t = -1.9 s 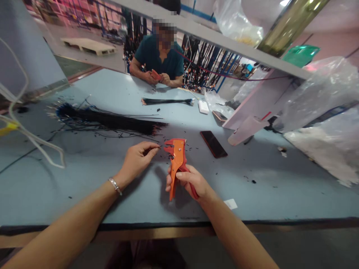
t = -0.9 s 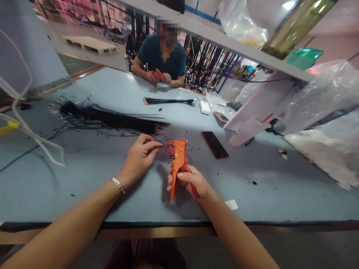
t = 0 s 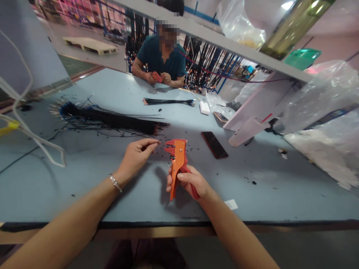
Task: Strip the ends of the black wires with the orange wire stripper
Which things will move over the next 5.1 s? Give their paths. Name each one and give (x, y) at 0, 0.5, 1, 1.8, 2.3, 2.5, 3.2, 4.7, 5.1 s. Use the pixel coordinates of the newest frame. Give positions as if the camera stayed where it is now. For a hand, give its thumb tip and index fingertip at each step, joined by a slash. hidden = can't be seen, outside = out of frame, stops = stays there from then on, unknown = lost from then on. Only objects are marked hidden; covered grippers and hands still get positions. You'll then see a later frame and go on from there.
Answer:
short black wire: (157, 142) (162, 146) stops
right hand: (178, 176)/(171, 172) (177, 177)/(170, 172) (176, 175)/(171, 173) (175, 175)/(172, 175) (177, 179)/(171, 176) (177, 178)/(171, 177) (174, 177)/(174, 178) (172, 175)/(173, 179) (173, 174)/(172, 176)

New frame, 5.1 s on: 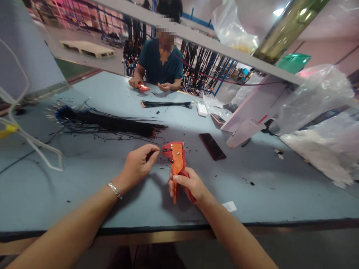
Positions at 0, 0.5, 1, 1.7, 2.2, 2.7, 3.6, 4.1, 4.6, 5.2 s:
orange wire stripper: (178, 162) (177, 163) (177, 163) (176, 164) (176, 165) (177, 163) (202, 154) (178, 159) (172, 160) (172, 160)
short black wire: (160, 150) (160, 151) (159, 151) (158, 152) (158, 151) (158, 151) (148, 143) (155, 148) (155, 150) (160, 157)
left hand: (158, 152)/(160, 153) (158, 152)/(161, 153) (158, 153)/(160, 153) (159, 152)/(160, 154) (158, 152)/(159, 155) (156, 153)/(158, 155) (149, 145)/(150, 148) (157, 150)/(155, 154) (158, 151)/(154, 157) (162, 158)/(158, 163)
right hand: (172, 177)/(171, 179) (172, 178)/(171, 179) (171, 178)/(171, 181) (169, 180)/(172, 186) (167, 180)/(170, 187) (168, 179)/(171, 185) (192, 161)/(190, 164) (172, 173)/(171, 170) (166, 175)/(167, 172) (166, 172)/(166, 170)

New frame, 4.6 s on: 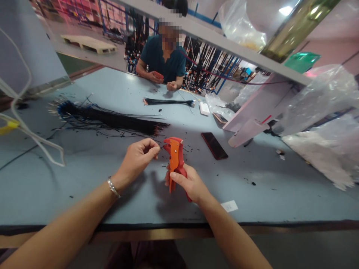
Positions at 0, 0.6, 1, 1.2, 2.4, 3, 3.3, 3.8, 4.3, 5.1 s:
orange wire stripper: (175, 158) (174, 157) (172, 157) (171, 158) (191, 153) (182, 158) (185, 156) (183, 159) (183, 158) (180, 161)
short black wire: (158, 148) (162, 154) (163, 156) (163, 156) (155, 142) (157, 145) (157, 142) (154, 141) (156, 144) (158, 144)
left hand: (161, 148)/(157, 154) (165, 156)/(161, 161) (165, 157)/(160, 163) (164, 158)/(161, 162) (160, 142)/(156, 144) (160, 145)/(159, 142) (160, 145)/(159, 140) (157, 144)/(154, 140) (159, 146)/(156, 144) (161, 147)/(159, 146)
right hand: (169, 173)/(169, 170) (169, 170)/(168, 168) (165, 171)/(166, 173) (164, 170)/(166, 174) (192, 162)/(183, 158) (184, 170)/(174, 167) (186, 167)/(176, 163) (185, 169)/(175, 166) (185, 169)/(175, 165) (181, 173)/(170, 170)

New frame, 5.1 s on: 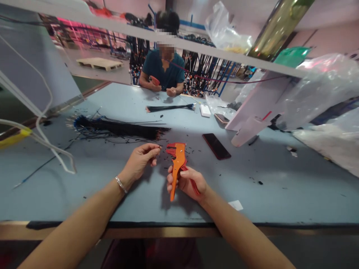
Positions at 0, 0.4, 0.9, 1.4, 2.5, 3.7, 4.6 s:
left hand: (161, 150)/(160, 149) (163, 152)/(162, 153) (164, 153)/(162, 154) (163, 152)/(161, 155) (162, 149)/(161, 153) (163, 152)/(164, 155) (164, 153)/(164, 155)
right hand: (180, 174)/(171, 172) (180, 176)/(169, 173) (177, 175)/(170, 177) (177, 175)/(172, 180) (175, 177)/(168, 176) (174, 178)/(168, 179) (173, 179)/(171, 181)

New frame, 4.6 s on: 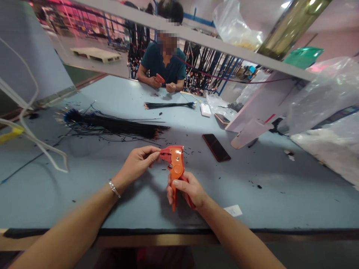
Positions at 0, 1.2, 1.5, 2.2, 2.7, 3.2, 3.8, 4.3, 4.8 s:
orange wire stripper: (177, 167) (177, 169) (176, 169) (176, 169) (176, 168) (185, 161) (179, 161) (175, 161) (174, 161)
left hand: (163, 154)/(163, 156) (159, 155)/(162, 158) (159, 155)/(161, 157) (158, 155)/(161, 157) (158, 155)/(161, 157) (156, 152)/(158, 155) (157, 154)/(157, 159) (160, 157)/(158, 165) (160, 156)/(159, 165)
right hand: (173, 183)/(170, 184) (170, 186)/(169, 189) (168, 185)/(169, 190) (167, 184)/(169, 191) (166, 181)/(170, 192) (177, 173)/(175, 177) (172, 176)/(170, 171) (167, 176)/(166, 174) (165, 176)/(166, 175)

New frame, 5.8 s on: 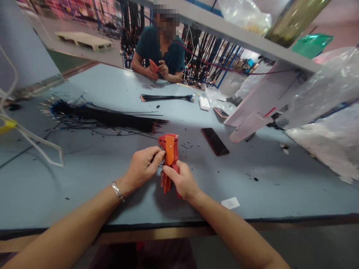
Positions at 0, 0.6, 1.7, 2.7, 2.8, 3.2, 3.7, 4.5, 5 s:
orange wire stripper: (170, 156) (169, 156) (177, 157) (177, 159) stops
short black wire: (163, 153) (163, 151) (156, 143) (156, 144) (157, 143) (156, 143) (157, 143) stops
left hand: (163, 152)/(161, 162) (164, 150)/(160, 162) (157, 144)/(157, 145) (158, 144)/(156, 144) (158, 144)/(156, 145) (157, 144)/(156, 144) (157, 144)/(156, 145) (159, 146)/(159, 147) (158, 147)/(159, 148)
right hand: (161, 166)/(165, 171) (161, 163)/(167, 171) (174, 172)/(168, 169) (175, 174)/(168, 173) (175, 175)/(168, 175) (173, 174)/(167, 175) (173, 174)/(167, 175) (172, 173)/(168, 177) (170, 173)/(169, 179)

